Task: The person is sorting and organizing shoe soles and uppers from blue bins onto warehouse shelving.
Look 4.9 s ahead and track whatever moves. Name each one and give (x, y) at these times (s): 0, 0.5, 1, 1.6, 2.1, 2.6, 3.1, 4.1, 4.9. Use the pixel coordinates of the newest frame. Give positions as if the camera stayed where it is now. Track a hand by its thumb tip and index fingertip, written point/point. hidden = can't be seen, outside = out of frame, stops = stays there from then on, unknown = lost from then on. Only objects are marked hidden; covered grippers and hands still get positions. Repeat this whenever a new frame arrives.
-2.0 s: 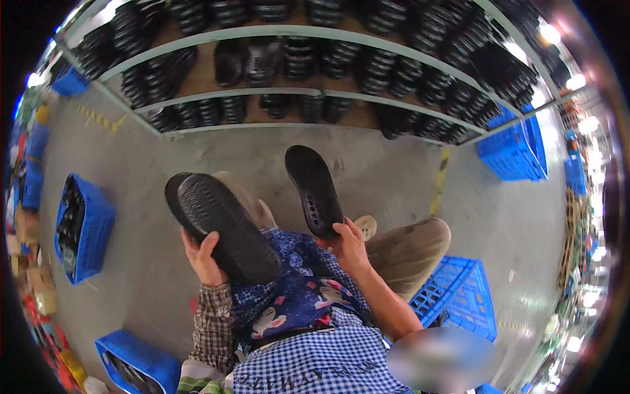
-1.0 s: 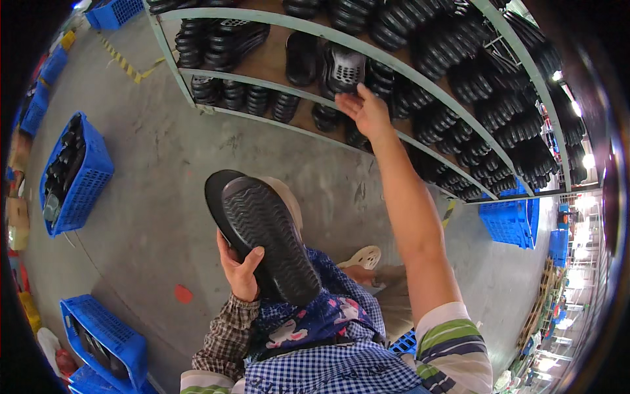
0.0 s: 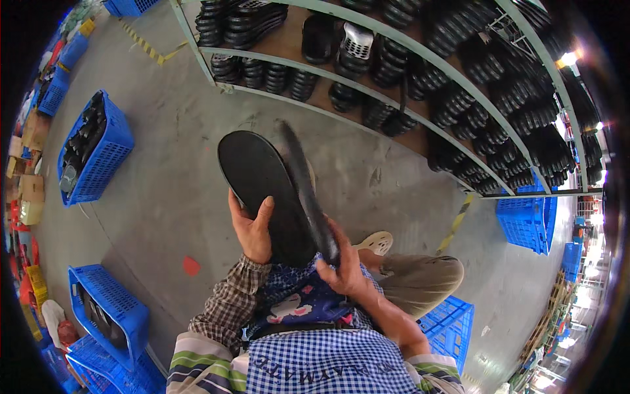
black shoe sole: (308, 193) (342, 175) (336, 169) (345, 161) (322, 127) (203, 0) hidden hidden hidden
black shoe sole: (266, 197) (265, 199) (264, 198) (268, 196) (269, 194) (271, 194) (265, 196) (269, 192) (308, 186)
left hand: (269, 198)/(242, 176) (264, 200)/(244, 179) (265, 200)/(244, 177) (266, 201)/(242, 176) (269, 196)/(243, 173) (273, 198)/(249, 175) (274, 202)/(252, 182) (273, 201)/(271, 180) (280, 189)/(281, 173)
right hand: (319, 259)/(330, 220) (356, 244)/(353, 215) (354, 239)/(355, 214) (354, 222)/(366, 185) (329, 220)/(337, 165) (239, 125)/(251, 33) unknown

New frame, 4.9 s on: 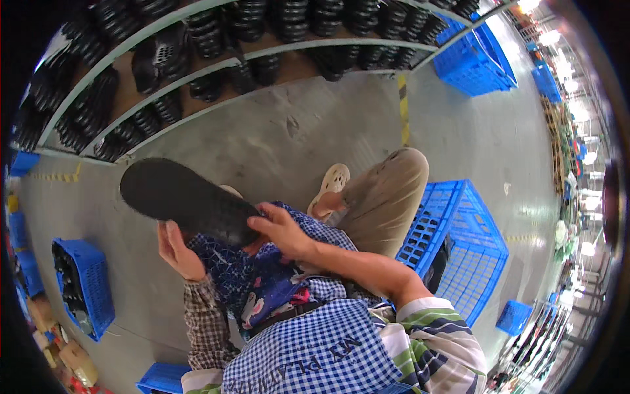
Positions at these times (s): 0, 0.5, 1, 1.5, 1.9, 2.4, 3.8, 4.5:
black shoe sole: (191, 201) (351, 102) (329, 60) stops
left hand: (170, 223)/(167, 207) (179, 197)/(170, 182) (175, 204)/(167, 189) (189, 182)/(184, 167) (178, 162)/(174, 151) (176, 152)/(174, 138) (199, 176)/(194, 159) (199, 180)/(193, 164)
right hand: (250, 221)/(245, 219) (368, 130)/(363, 133) (359, 83)/(354, 88) (476, 154)/(468, 157) (450, 285)/(440, 290) (383, 307)/(384, 305) (348, 349)/(347, 317) (343, 345)/(345, 318)

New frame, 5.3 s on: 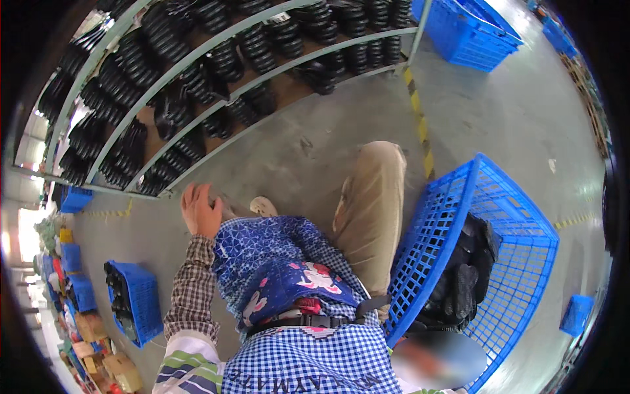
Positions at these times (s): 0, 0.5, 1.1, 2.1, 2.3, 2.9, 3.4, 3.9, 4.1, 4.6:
black shoe sole: hidden hidden (419, 343) (307, 208) (277, 198) (278, 197) (256, 209) (248, 197) (234, 166) (328, 74)
black shoe sole: hidden hidden hidden hidden hidden hidden hidden hidden (249, 200) (252, 176)
left hand: (214, 199)/(206, 186) (220, 197)/(215, 182) (216, 190)/(210, 173) (262, 198)/(311, 194) (238, 210)/(279, 193) (260, 241)/(274, 201) (237, 226)/(261, 205) (231, 212)/(255, 194) (229, 199)/(256, 184) (227, 195)/(251, 183)
right hand: (379, 360)/(378, 338) (396, 364)/(390, 348) (412, 352)/(426, 318) (337, 254)/(304, 259) (328, 238)/(294, 227) (316, 253)/(314, 219) (300, 250)/(294, 218) (270, 266)/(268, 218) (279, 243)/(277, 202) (372, 111)/(365, 94)

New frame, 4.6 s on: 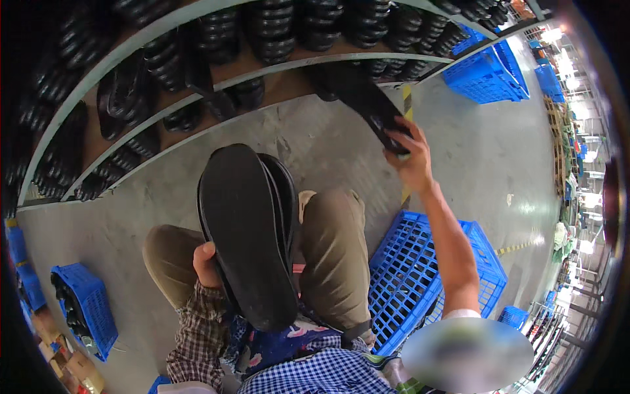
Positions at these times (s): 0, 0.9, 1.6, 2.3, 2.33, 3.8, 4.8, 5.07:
black shoe sole: (367, 103) (324, 81) (316, 84) (316, 84) (316, 84) (316, 84) hidden hidden
black shoe sole: (247, 236) (247, 220) (246, 238) (319, 128) (313, 124) (266, 100) hidden hidden
black shoe sole: hidden hidden hidden (246, 229) (245, 230) (253, 222) (187, 194) (119, 101)
black shoe sole: hidden hidden hidden hidden hidden hidden (212, 247) (197, 245)
left hand: (202, 245)/(231, 224) (204, 250)/(228, 223) (225, 246)/(249, 220) (220, 251)/(236, 226) (220, 251)/(236, 226) (247, 263)/(245, 233) (213, 233)/(235, 216) (205, 231)/(220, 215)
right hand: (389, 151)/(388, 131) (324, 84)/(342, 64) (269, 308)/(274, 271) (335, 171)/(337, 146) (332, 162)/(333, 140) (277, 303)/(272, 270) (227, 267)/(226, 219) (127, 141)/(133, 109)

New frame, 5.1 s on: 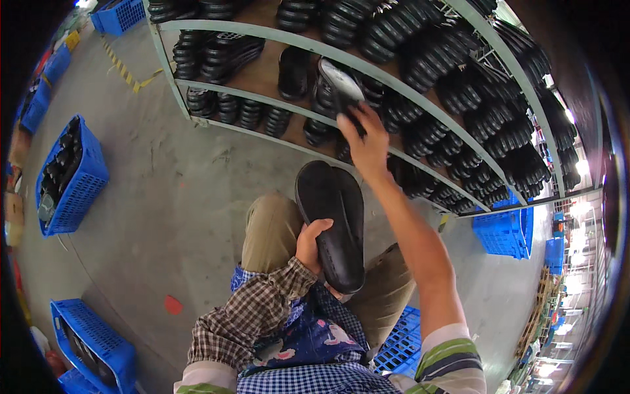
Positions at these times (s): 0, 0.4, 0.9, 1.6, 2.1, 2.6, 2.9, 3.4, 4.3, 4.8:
black shoe sole: (344, 93) (337, 78) stops
black shoe sole: (328, 227) (325, 214) (342, 214) (348, 210) (311, 162) (308, 167) (303, 153) (298, 71) stops
black shoe sole: (352, 217) (356, 202) (388, 208) (355, 241) (335, 260) (337, 262) (341, 256) (344, 214) (341, 204) (347, 201)
left hand: (326, 222)/(339, 220) (315, 211)/(334, 208) (328, 214)/(349, 202) (320, 207)/(340, 195) (337, 219)/(336, 201) (339, 215)/(345, 202) (340, 224)/(338, 202) (339, 219)/(329, 194) (333, 213)/(335, 188) (337, 207)/(345, 188)
right hand: (339, 124)/(351, 110) (365, 145)/(373, 128) (321, 295)/(333, 266) (337, 285)/(343, 264) (324, 227)/(314, 205) (331, 236)/(318, 219) (316, 208)/(303, 191) (314, 111)/(319, 98) (336, 273)/(338, 247) (339, 270)/(347, 244)

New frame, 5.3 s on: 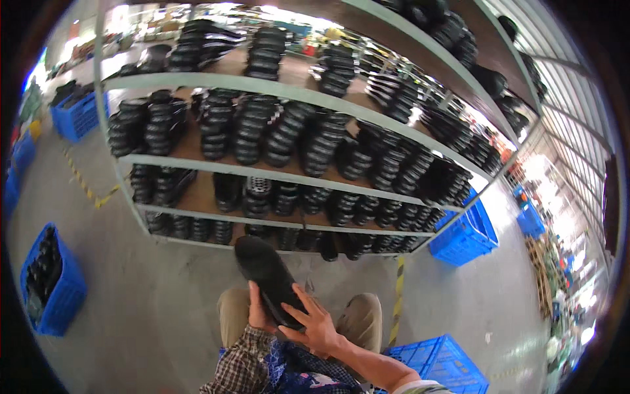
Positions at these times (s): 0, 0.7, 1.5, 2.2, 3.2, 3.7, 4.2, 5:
black shoe sole: (270, 282) (281, 282) (356, 279) (348, 285) (340, 298) stops
black shoe sole: hidden hidden (288, 287) (281, 282) (271, 270) (280, 274) stops
left hand: (251, 282)/(280, 274) (258, 282)/(287, 277) (266, 298)/(306, 293) (265, 281)/(297, 277) (270, 305)/(285, 274) (276, 305)/(289, 278) stops
right hand: (285, 328)/(286, 306) (315, 322)/(313, 307) (386, 316)/(369, 302) (380, 316)/(365, 302) (365, 324)/(355, 315) stops

